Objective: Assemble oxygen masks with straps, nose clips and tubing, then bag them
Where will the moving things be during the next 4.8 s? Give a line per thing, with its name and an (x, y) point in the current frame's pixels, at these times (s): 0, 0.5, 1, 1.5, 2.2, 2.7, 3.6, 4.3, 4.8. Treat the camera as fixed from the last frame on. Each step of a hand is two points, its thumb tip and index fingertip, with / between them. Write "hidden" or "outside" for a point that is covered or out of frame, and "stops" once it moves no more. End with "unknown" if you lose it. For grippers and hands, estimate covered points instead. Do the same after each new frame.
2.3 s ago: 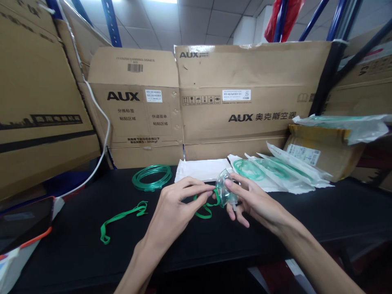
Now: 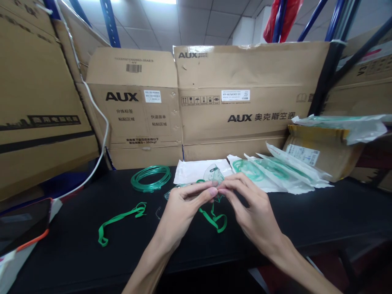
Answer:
clear oxygen mask: (214, 180) (216, 181) (211, 179) (214, 179) (217, 181) (213, 177) (239, 166) (237, 201) (232, 204)
green elastic strap: (214, 219) (215, 214) (219, 213) (220, 208) (227, 187) (209, 210) (217, 184) (218, 224) (233, 240)
left hand: (218, 190)/(218, 182) (216, 192)/(216, 185) (215, 191)/(214, 184) (218, 193)/(217, 186) (222, 194)/(219, 188) (218, 190)/(214, 185) (205, 195)/(205, 208) (201, 236)/(204, 229) (145, 171)/(141, 169)
right hand: (224, 190)/(218, 194) (231, 184)/(228, 192) (219, 192)/(221, 181) (221, 192)/(214, 189) (254, 165)/(252, 176) (260, 164)/(248, 170) (243, 166)/(242, 164) (233, 207)/(226, 197) (226, 207)/(221, 202)

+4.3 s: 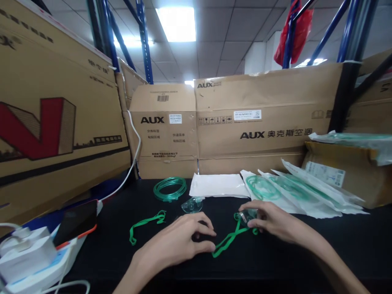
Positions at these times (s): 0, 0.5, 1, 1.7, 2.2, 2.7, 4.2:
clear oxygen mask: (249, 217) (244, 219) (242, 219) (243, 218) (262, 212) stops
green elastic strap: (230, 238) (245, 254) (243, 253) (244, 253) (276, 252) (288, 237) (290, 231)
coiled green tubing: (170, 188) (171, 187) (169, 188) (171, 147) (221, 190) (232, 237) (229, 227)
left hand: (215, 246)/(218, 240) (166, 181)/(162, 179) (160, 180)/(158, 178) (162, 139)/(161, 142) (204, 170)/(202, 170) (210, 215)/(202, 214) (211, 239)/(222, 242)
right hand: (246, 223)/(239, 212) (239, 222)/(233, 216) (237, 221)/(233, 216) (237, 220)/(233, 216) (252, 213)/(251, 216) (262, 214)/(257, 217) (256, 247)/(246, 249)

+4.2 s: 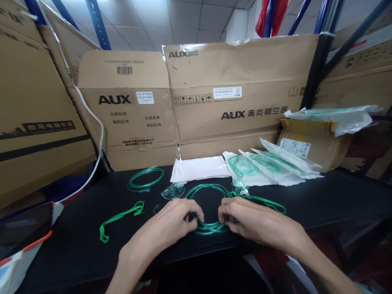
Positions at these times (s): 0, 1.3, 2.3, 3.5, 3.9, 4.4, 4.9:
clear oxygen mask: (240, 189) (241, 192) (235, 193) (228, 207) (228, 208) (230, 203) (228, 206)
green elastic strap: (265, 202) (238, 194) (234, 204) (230, 223) stops
coiled green tubing: (208, 208) (202, 216) (199, 216) (198, 205) (198, 204) (199, 203) (202, 201)
left hand: (192, 222)/(203, 223) (192, 244)/(194, 239) (204, 223)/(200, 228) (208, 208)/(209, 208) (209, 208)/(210, 210) (211, 199)/(214, 203) (206, 199)/(210, 202)
right hand: (234, 221)/(225, 225) (226, 197)/(227, 201) (237, 202)/(231, 196) (223, 217)/(221, 205) (224, 219)/(221, 205) (220, 209)/(224, 206) (221, 207)/(231, 214)

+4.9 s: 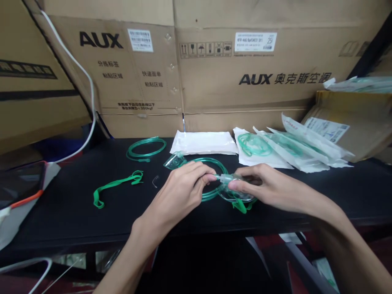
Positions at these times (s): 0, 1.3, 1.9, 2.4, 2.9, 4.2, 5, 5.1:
clear oxygen mask: (236, 187) (237, 186) (235, 189) (235, 194) (235, 189) (233, 187) (226, 184) (226, 184)
green elastic strap: (241, 205) (243, 203) (243, 203) (242, 208) (245, 207) (241, 207) (229, 199) (229, 199)
left hand: (211, 176)/(216, 180) (213, 180)/(218, 186) (212, 179)/(219, 185) (216, 181)/(220, 185) (212, 176)/(216, 181) (215, 180)/(217, 184) (212, 187)/(213, 195) (210, 185)/(214, 191)
right hand: (229, 188)/(240, 196) (229, 188)/(228, 183) (226, 183)/(245, 198) (226, 190)/(240, 199) (226, 184)/(244, 200) (226, 188)/(230, 191) (222, 196)/(215, 174) (222, 196)/(215, 174)

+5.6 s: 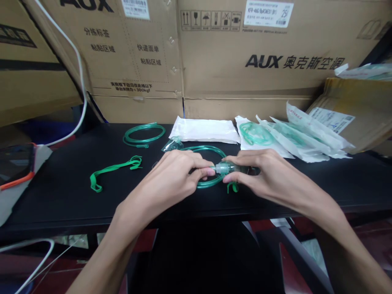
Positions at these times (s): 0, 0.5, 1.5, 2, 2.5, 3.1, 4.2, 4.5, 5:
green elastic strap: (233, 187) (233, 189) (243, 193) (248, 196) (248, 196) (247, 197) (240, 189) (238, 181) (235, 179)
left hand: (207, 169)/(215, 174) (206, 168)/(213, 176) (215, 167)/(220, 164) (211, 160)/(216, 162) (212, 161)/(216, 162) (210, 161)/(216, 164) (216, 165)/(219, 162) (218, 172)/(218, 169) (215, 171)/(216, 172)

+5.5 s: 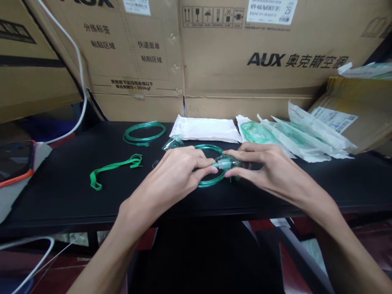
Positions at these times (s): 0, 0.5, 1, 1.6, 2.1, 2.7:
clear oxygen mask: (231, 165) (231, 167) (233, 171) (234, 162) (228, 140) (241, 160)
green elastic strap: (236, 179) (235, 182) (242, 190) (238, 181) (237, 157) (221, 148)
left hand: (216, 168)/(216, 171) (216, 169)/(215, 172) (213, 159)/(214, 161) (215, 159)/(216, 162) (208, 147)/(208, 154) (212, 152)/(224, 139)
right hand: (226, 174)/(217, 155) (225, 174)/(220, 160) (227, 167)/(235, 179) (225, 167)/(223, 160) (253, 138)/(247, 146) (242, 159)/(242, 166)

